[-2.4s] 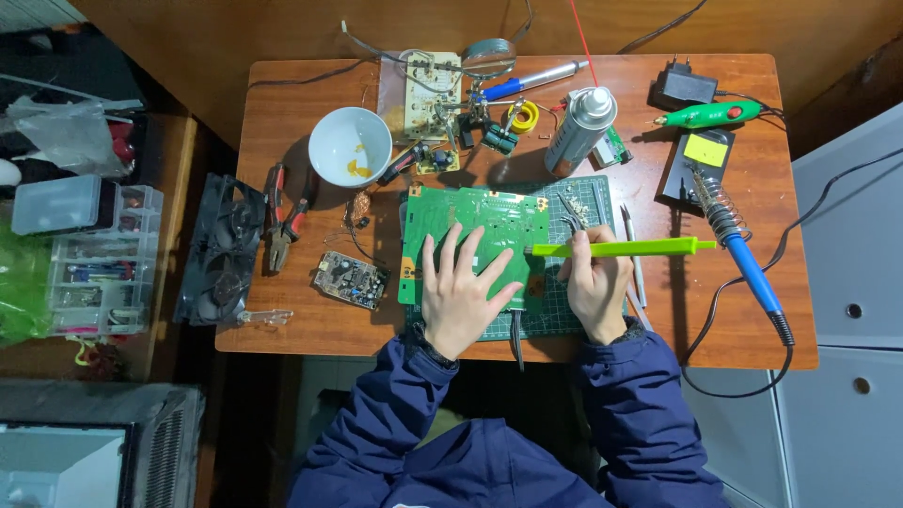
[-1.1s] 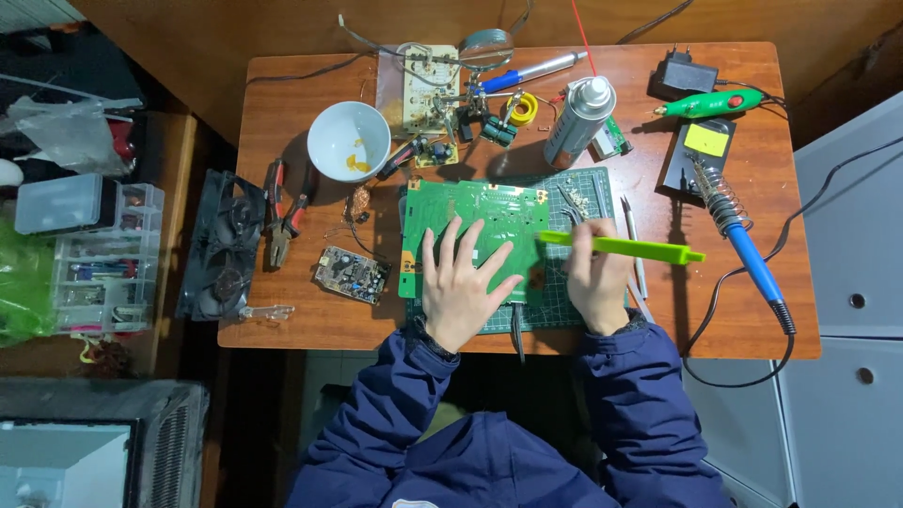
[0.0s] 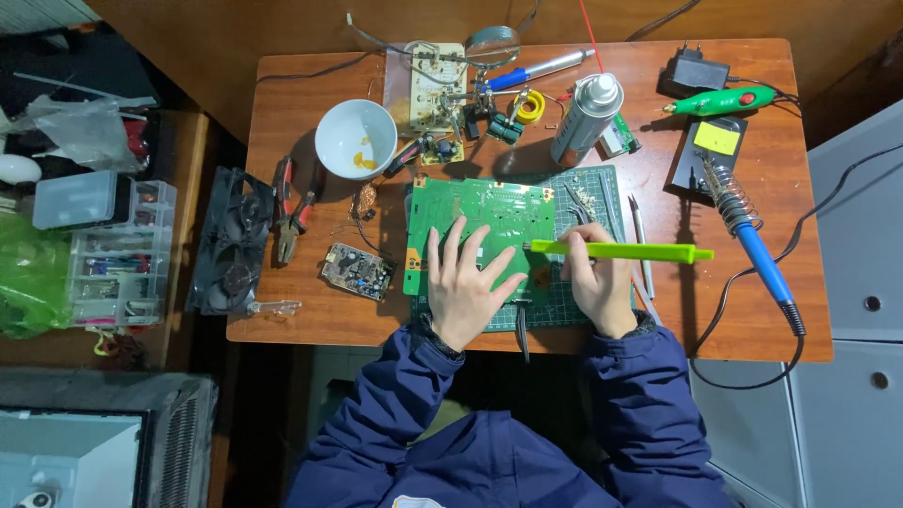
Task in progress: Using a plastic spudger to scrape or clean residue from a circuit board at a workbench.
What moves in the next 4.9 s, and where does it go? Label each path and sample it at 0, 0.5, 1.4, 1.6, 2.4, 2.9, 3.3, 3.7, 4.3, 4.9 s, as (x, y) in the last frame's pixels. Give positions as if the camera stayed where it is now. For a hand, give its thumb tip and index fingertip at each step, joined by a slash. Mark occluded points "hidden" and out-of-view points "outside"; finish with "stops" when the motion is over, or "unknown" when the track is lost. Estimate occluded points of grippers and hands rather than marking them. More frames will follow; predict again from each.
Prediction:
lime green plastic spudger: (619, 250) (605, 250) (606, 239) (610, 239) (605, 235) (620, 233) (600, 243) (638, 232) (611, 243) (591, 251)
right hand: (575, 233)/(559, 242) (559, 237)/(543, 232) (562, 226)/(542, 227) (566, 226)/(548, 228) (559, 228)/(543, 230) (576, 223)/(562, 227) (550, 229)/(543, 229) (602, 223)/(592, 232) (567, 230)/(557, 238) (543, 244)/(538, 241)

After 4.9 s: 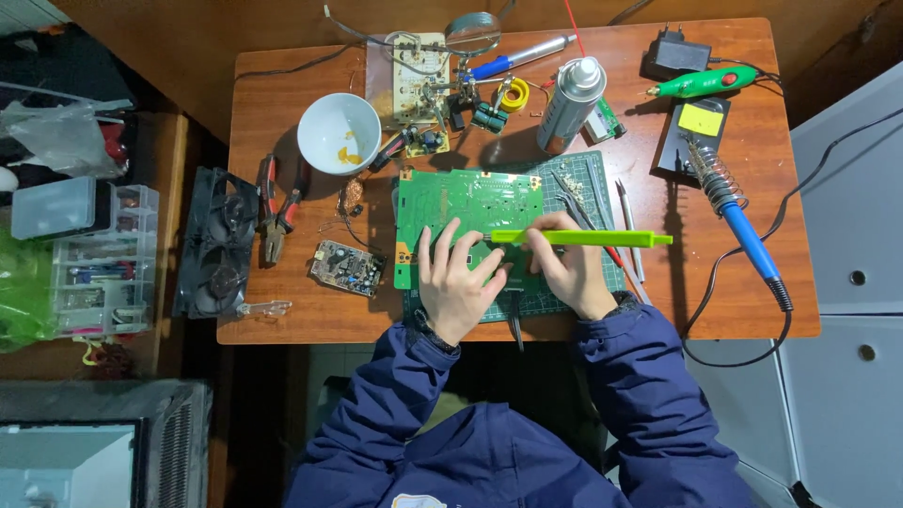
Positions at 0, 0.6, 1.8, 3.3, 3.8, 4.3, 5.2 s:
lime green plastic spudger: (580, 237) (628, 231) (593, 230) (628, 217) (628, 219) (624, 223) (615, 223)
left hand: (503, 263)/(498, 256) (509, 261)/(499, 255) (523, 274)/(501, 255) (520, 273)/(502, 256) (519, 270)/(502, 257) (510, 261)/(503, 254) (509, 258)/(503, 253)
right hand: (532, 232)/(527, 229) (583, 213)/(569, 223) (545, 221)/(540, 221) (590, 204)/(574, 217) (591, 204)/(575, 214) (585, 205)/(573, 213) (573, 210)/(560, 219)

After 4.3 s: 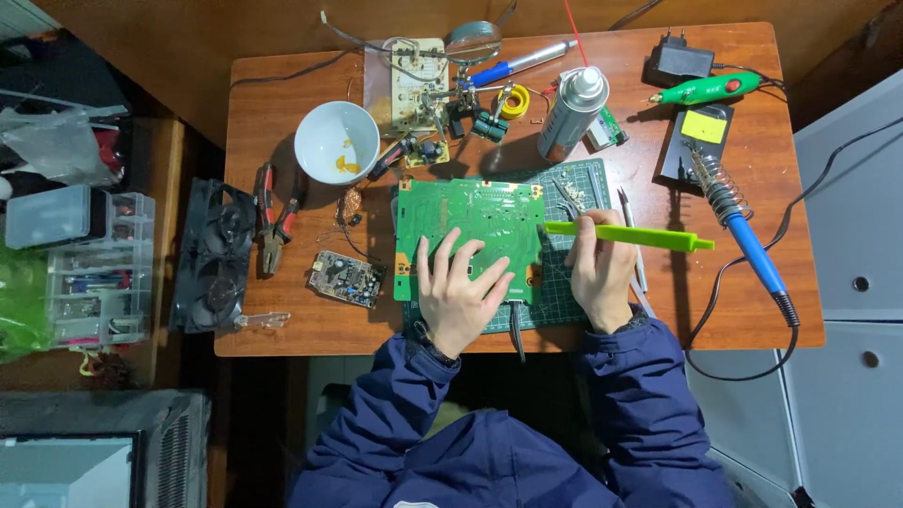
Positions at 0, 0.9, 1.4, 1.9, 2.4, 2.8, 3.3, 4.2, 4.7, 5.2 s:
lime green plastic spudger: (628, 236) (619, 236) (627, 240) (603, 260) (602, 254) (590, 251) (595, 250) (618, 247) (621, 243) (625, 241)
left hand: (512, 273)/(505, 265) (511, 270)/(504, 265) (510, 270)/(504, 265) (509, 270)/(504, 265) (508, 271)/(503, 271) (508, 274)/(487, 264) (505, 275)/(492, 241) (508, 273)/(495, 253) (507, 273)/(494, 269) (507, 272)/(495, 268)
right hand: (588, 217)/(575, 224) (576, 222)/(562, 231) (589, 220)/(576, 228) (562, 232)/(552, 234) (563, 232)/(556, 237) (545, 238)/(535, 244) (550, 239)/(541, 247) (583, 225)/(569, 233) (589, 229)/(575, 243) (588, 228)/(581, 242)

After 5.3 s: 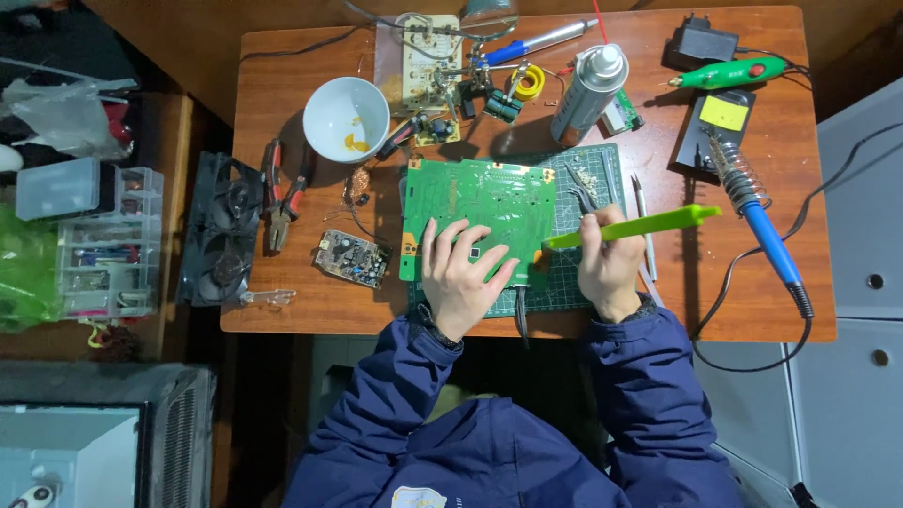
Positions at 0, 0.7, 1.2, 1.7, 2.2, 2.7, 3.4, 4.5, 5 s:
lime green plastic spudger: (631, 227) (632, 231) (623, 240) (615, 238) (623, 234) (614, 234) (625, 234) (618, 242) (598, 237)
right hand: (591, 217)/(582, 231) (602, 216)/(585, 234) (588, 222)/(573, 239) (583, 222)/(572, 240) (580, 214)/(570, 229) (574, 216)/(563, 234) (579, 213)/(564, 222) (572, 217)/(563, 224) (550, 222)/(542, 226)

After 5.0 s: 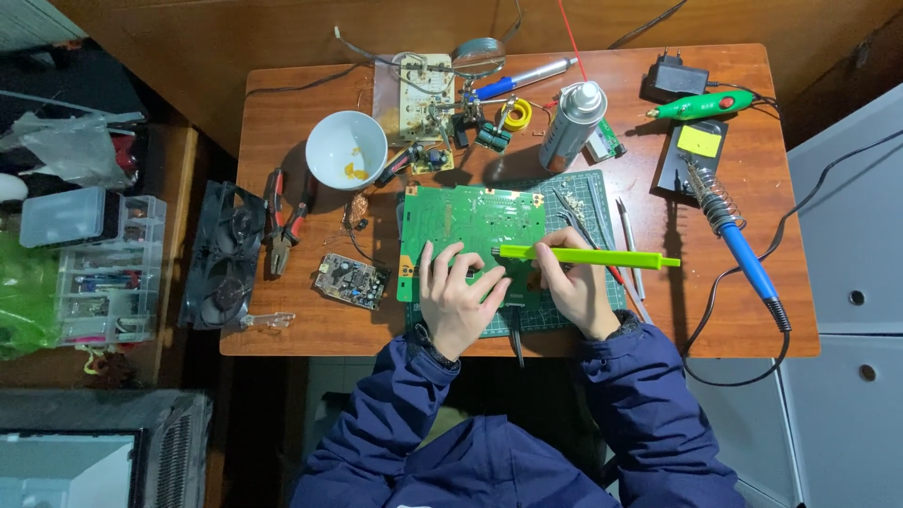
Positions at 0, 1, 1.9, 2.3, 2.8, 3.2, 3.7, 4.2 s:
lime green plastic spudger: (587, 257) (587, 254) (591, 248) (591, 246) (591, 252) (590, 254) (597, 248) (603, 247)

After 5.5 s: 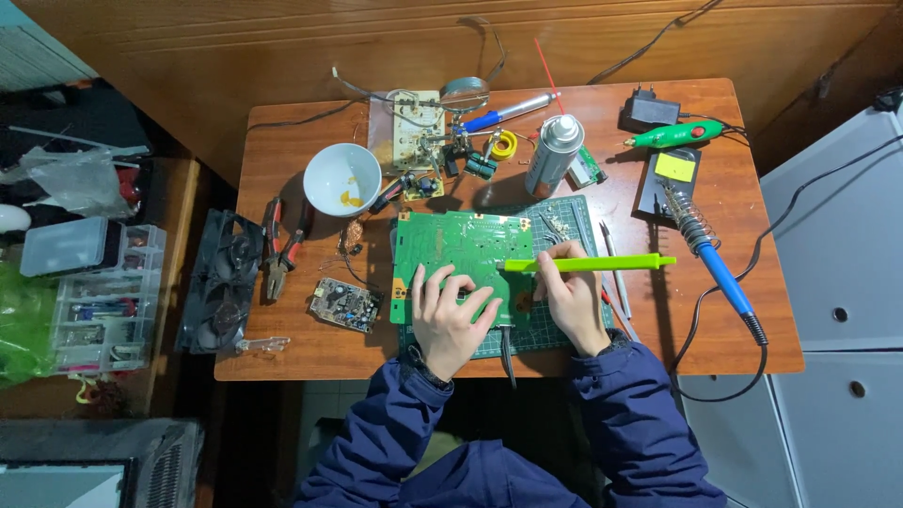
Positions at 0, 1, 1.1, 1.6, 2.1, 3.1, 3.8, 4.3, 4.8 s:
right hand: (544, 252)/(539, 260) (543, 256)/(539, 270) (542, 255)/(538, 269) (541, 253)/(538, 270) (543, 252)/(538, 268) (552, 249)/(540, 265) (549, 249)/(534, 269) (552, 248)/(539, 271) (561, 242)/(547, 262)

